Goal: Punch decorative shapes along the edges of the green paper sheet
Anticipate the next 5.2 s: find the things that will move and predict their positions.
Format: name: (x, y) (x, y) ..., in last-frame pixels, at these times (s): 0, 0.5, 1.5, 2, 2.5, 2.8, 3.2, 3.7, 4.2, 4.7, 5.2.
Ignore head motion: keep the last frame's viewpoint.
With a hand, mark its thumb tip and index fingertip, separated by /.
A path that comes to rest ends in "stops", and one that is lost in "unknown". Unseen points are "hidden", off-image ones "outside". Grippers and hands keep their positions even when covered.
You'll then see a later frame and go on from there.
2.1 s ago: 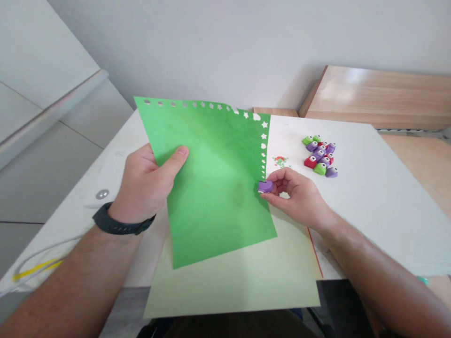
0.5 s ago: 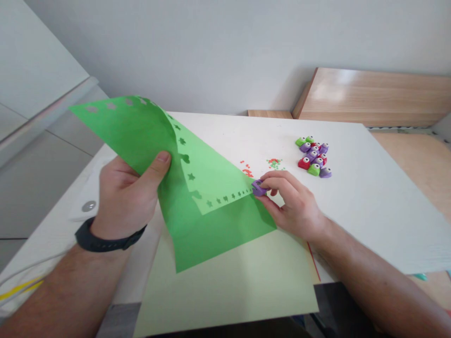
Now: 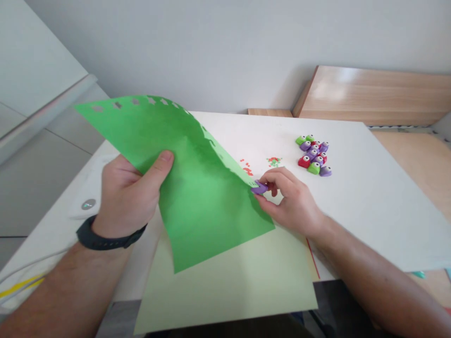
green paper sheet with punched edges: (199, 186) (206, 177) (210, 189) (212, 190) (212, 194) (213, 194) (214, 196) (209, 194) (207, 199) (214, 207) (214, 207)
purple craft punch: (259, 188) (264, 190) (265, 182) (264, 182) (264, 181) (264, 182) (264, 181) (269, 179) (270, 173) (276, 172) (277, 172)
left hand: (176, 154)/(172, 142) (181, 156)/(175, 143) (186, 157)/(184, 149) (187, 159)/(185, 147) (187, 159)/(186, 149) (187, 160)/(186, 150) (187, 159)/(186, 152) (185, 158)/(183, 151) (187, 159)/(187, 150) (198, 166)/(199, 164) (197, 166)/(198, 164)
right hand: (261, 194)/(260, 187) (259, 199)/(265, 190) (257, 188)/(261, 187) (261, 180)/(260, 186) (262, 178)/(261, 187) (262, 177)/(261, 187) (263, 175)/(264, 188) (268, 173)/(270, 189) (270, 169)/(269, 184) (276, 165)/(263, 173) (280, 160)/(268, 175)

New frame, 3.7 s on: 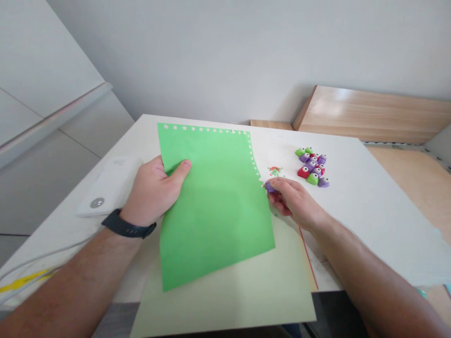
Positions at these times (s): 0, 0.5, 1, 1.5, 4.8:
green paper sheet with punched edges: (213, 198) (210, 203) (216, 212) (216, 211) (212, 215)
purple craft punch: (270, 187) (271, 182) (277, 180) (278, 181) hidden
left hand: (193, 163)/(191, 157) (196, 164)/(195, 156) (204, 172)/(205, 169) (203, 171)/(203, 169) (207, 175)/(200, 174)
right hand: (269, 181)/(271, 196) (272, 177)/(271, 191) (278, 174)/(265, 181) (281, 169)/(269, 183) unknown

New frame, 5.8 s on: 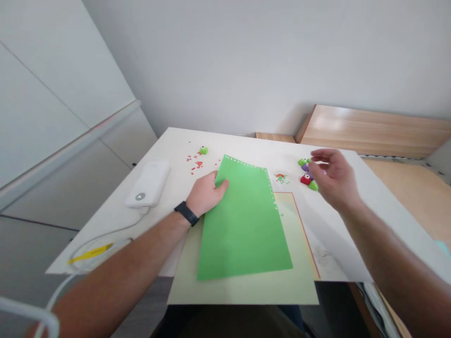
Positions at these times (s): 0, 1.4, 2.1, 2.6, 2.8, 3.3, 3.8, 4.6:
green paper sheet with punched edges: (245, 218) (247, 217) (240, 201) (240, 201) (240, 201) (240, 200) (238, 194) (239, 190)
green craft punch: (203, 150) (262, 143) (280, 180) (281, 180) (283, 181) (285, 178) (283, 183) (281, 184)
left hand: (228, 181)/(226, 177) (227, 181)/(225, 181) (222, 172)/(218, 171) (224, 172)/(220, 169) (223, 172)/(220, 169) (223, 171)/(220, 168) (223, 166)/(220, 161) (223, 165)/(219, 158)
right hand: (307, 164)/(310, 154) (259, 145)/(264, 135) (277, 183)/(273, 177) (278, 182)/(277, 177) (279, 183)/(277, 177) (283, 180)/(281, 174) (282, 184)/(280, 179) (282, 186)/(280, 180)

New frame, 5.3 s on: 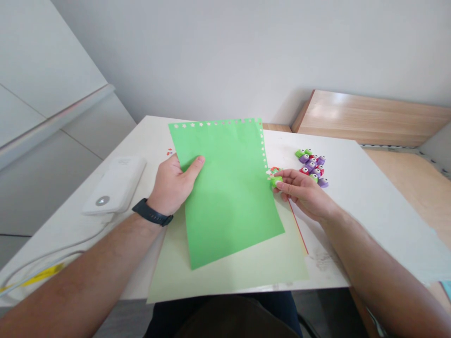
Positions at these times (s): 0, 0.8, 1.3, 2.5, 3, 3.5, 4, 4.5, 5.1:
right hand: (277, 185)/(275, 177) (275, 187)/(273, 178) (276, 188)/(274, 178) (268, 197)/(269, 183) (270, 196)/(271, 184) (269, 199)/(271, 184) (269, 197)/(269, 184) stops

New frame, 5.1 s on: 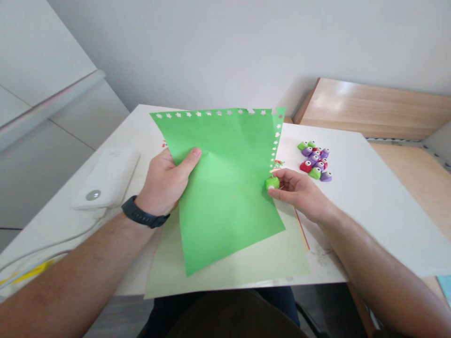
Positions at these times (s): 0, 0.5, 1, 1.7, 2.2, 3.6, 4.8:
green paper sheet with punched edges: (223, 182) (223, 182) (223, 181) (223, 183) (224, 186) (224, 189) (226, 202)
green craft punch: (272, 184) (273, 184) (273, 183) (273, 184) (272, 185) (285, 168) (287, 152)
left hand: (203, 148)/(204, 144) (203, 148)/(203, 144) (203, 148)/(204, 144) (203, 149)/(203, 145) (205, 150)/(203, 145) (202, 152)/(201, 149) (210, 162)/(212, 157)
right hand: (267, 192)/(267, 179) (267, 192)/(268, 179) (269, 191)/(268, 178) (268, 191)/(269, 181) (265, 191)/(269, 183) (288, 163)/(285, 158) (276, 154)/(280, 150)

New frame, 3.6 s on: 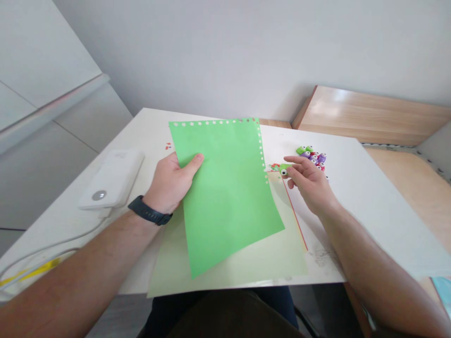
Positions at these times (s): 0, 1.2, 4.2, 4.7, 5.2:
green paper sheet with punched edges: (225, 191) (227, 203) hidden (214, 224) (215, 224)
green craft punch: (285, 171) (286, 156) (278, 161) (289, 156) (286, 156)
left hand: (206, 155)/(204, 152) (213, 165)/(214, 160) unknown
right hand: (287, 167)/(285, 161) (275, 157)/(279, 153) (278, 157)/(275, 157) (288, 152)/(287, 154) (284, 150)/(284, 153)

